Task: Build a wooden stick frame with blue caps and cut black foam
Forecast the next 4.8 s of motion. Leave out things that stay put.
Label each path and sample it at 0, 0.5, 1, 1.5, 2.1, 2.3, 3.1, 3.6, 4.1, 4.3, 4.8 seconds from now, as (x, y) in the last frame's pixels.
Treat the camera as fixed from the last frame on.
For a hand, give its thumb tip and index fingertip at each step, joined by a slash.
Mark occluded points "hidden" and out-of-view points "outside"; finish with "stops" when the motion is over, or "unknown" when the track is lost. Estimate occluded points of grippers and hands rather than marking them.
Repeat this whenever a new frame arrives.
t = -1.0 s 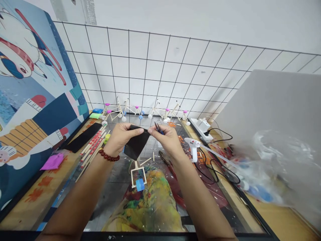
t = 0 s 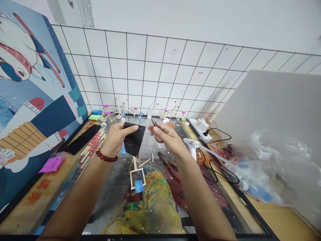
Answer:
small blue-handled snips: (156, 125) (156, 138) (157, 139) (157, 138) (158, 138) (157, 139) (155, 139) (155, 132) (154, 130) (152, 135) (154, 136)
left hand: (140, 127)/(137, 128) (140, 127)/(137, 129) (140, 128)/(138, 128) (139, 127)/(137, 128) (141, 129)/(139, 129) (142, 132)/(140, 132) (139, 131)/(136, 130) (144, 134)/(141, 133) (143, 131)/(141, 130) (139, 127)/(138, 126) (140, 128)/(139, 128)
right hand: (152, 129)/(149, 130) (154, 130)/(148, 142) (154, 130)/(148, 142) (154, 130)/(148, 142) (155, 129)/(149, 141) (155, 130)/(148, 142) (147, 142)/(153, 145) (145, 134)/(147, 137) (146, 132)/(146, 132) (151, 129)/(147, 137) (152, 129)/(147, 138)

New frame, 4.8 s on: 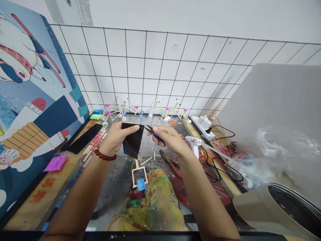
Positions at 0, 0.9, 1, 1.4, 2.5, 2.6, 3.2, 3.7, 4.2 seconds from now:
black foam sheet: (132, 141) (133, 140) (133, 140) (132, 141) (133, 144) (133, 143) (134, 141) (134, 145) (135, 147)
left hand: (141, 127)/(140, 126) (140, 127)/(140, 125) (141, 127)/(140, 126) (142, 130)/(142, 128) (143, 135)/(142, 133) (143, 133)/(141, 130) (141, 126)/(140, 126) (145, 133)/(144, 131) (146, 138)/(146, 136)
right hand: (153, 127)/(148, 136) (152, 128)/(148, 137) (152, 128)/(148, 137) (152, 128)/(148, 138) (154, 131)/(154, 141) (155, 129)/(153, 139) (152, 129)/(149, 140) (152, 130)/(149, 141) (152, 133)/(152, 140)

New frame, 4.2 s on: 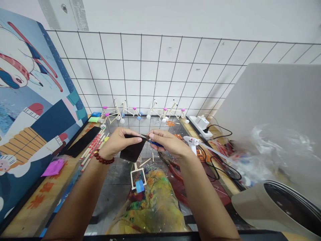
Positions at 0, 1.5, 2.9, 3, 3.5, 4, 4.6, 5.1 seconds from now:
black foam sheet: (132, 149) (128, 152) (131, 140) (131, 139) (132, 141) (134, 144) (134, 147) (130, 150)
left hand: (143, 140)/(143, 138) (142, 140)/(140, 140) (133, 124)/(133, 125) (132, 123)/(132, 124) (133, 124)/(134, 126) (139, 130)/(139, 131) (141, 135)/(141, 133) (140, 136)/(140, 135)
right hand: (148, 135)/(149, 141) (147, 137)/(148, 138) (150, 130)/(151, 136) (150, 130)/(152, 137) (151, 129)/(153, 135) (151, 132)/(152, 138) (148, 131)/(150, 137) (146, 134)/(148, 140)

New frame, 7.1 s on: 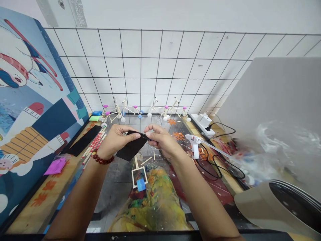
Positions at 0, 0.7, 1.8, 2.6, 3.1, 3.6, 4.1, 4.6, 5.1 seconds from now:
black foam sheet: (131, 147) (132, 148) (132, 146) (133, 147) (131, 148) (132, 146) (132, 143) (139, 144) (141, 142)
small blue-handled snips: (149, 137) (147, 136) (148, 136) (149, 137) (149, 139) (148, 138) (149, 133) (156, 130) (156, 125)
left hand: (142, 135)/(140, 135) (140, 137)/(140, 138) (142, 134)/(141, 131) (143, 137)/(141, 136) (143, 137)/(141, 138) (142, 136)/(140, 138) (139, 126)/(140, 129) (144, 127)/(145, 132) (145, 129)/(147, 132)
right hand: (145, 133)/(148, 132) (146, 135)/(148, 134) (148, 132)/(150, 133) (146, 133)/(150, 132) (146, 135)/(151, 134) (143, 132)/(148, 134) (148, 128)/(149, 134) (147, 133)/(149, 130) (151, 126)/(155, 133)

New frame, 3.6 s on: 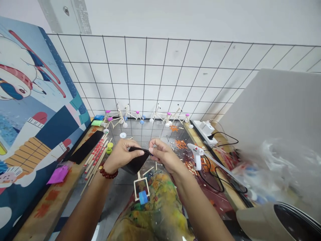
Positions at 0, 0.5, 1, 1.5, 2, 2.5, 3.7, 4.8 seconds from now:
black foam sheet: (136, 161) (135, 158) (143, 159) (145, 157) (143, 156) (141, 149) (141, 160) (141, 153)
small blue-handled snips: (152, 154) (152, 147) (160, 143) (160, 139) (159, 142) (159, 139) (166, 140) (160, 142)
left hand: (146, 152)/(144, 153) (143, 141)/(143, 142) (148, 142)/(149, 146) (149, 143)/(150, 145) (147, 143)/(146, 140) (144, 139)/(143, 144) (145, 140)/(145, 148) (142, 138)/(144, 141)
right hand: (148, 148)/(152, 149) (152, 143)/(152, 147) (151, 147)/(153, 142) (155, 140)/(158, 146) (153, 145)/(154, 144) (158, 140)/(155, 141) (157, 142)/(157, 140) (160, 144)/(158, 141)

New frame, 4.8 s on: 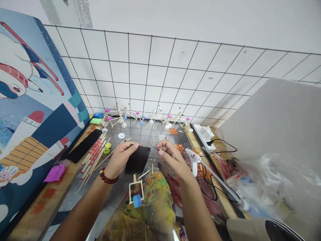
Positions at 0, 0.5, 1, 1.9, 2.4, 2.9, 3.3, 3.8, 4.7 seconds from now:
black foam sheet: (137, 160) (140, 157) (141, 164) (139, 161) (137, 162) (134, 164) (135, 164) (138, 161) (139, 167)
small blue-handled snips: (158, 150) (159, 155) (155, 156) (153, 155) (151, 155) (158, 153) (158, 156) stops
left hand: (140, 145)/(142, 147) (140, 145)/(142, 148) (146, 152)/(146, 152) (143, 152)/(142, 155) (142, 153)/(143, 154) (142, 153)/(142, 154) (141, 149)/(142, 148) (142, 149)/(143, 149) (147, 156)/(148, 157)
right hand: (158, 152)/(156, 148) (159, 152)/(158, 152) (153, 153)/(151, 155) (154, 151)/(151, 152) (152, 153)/(146, 151) (158, 151)/(152, 149) stops

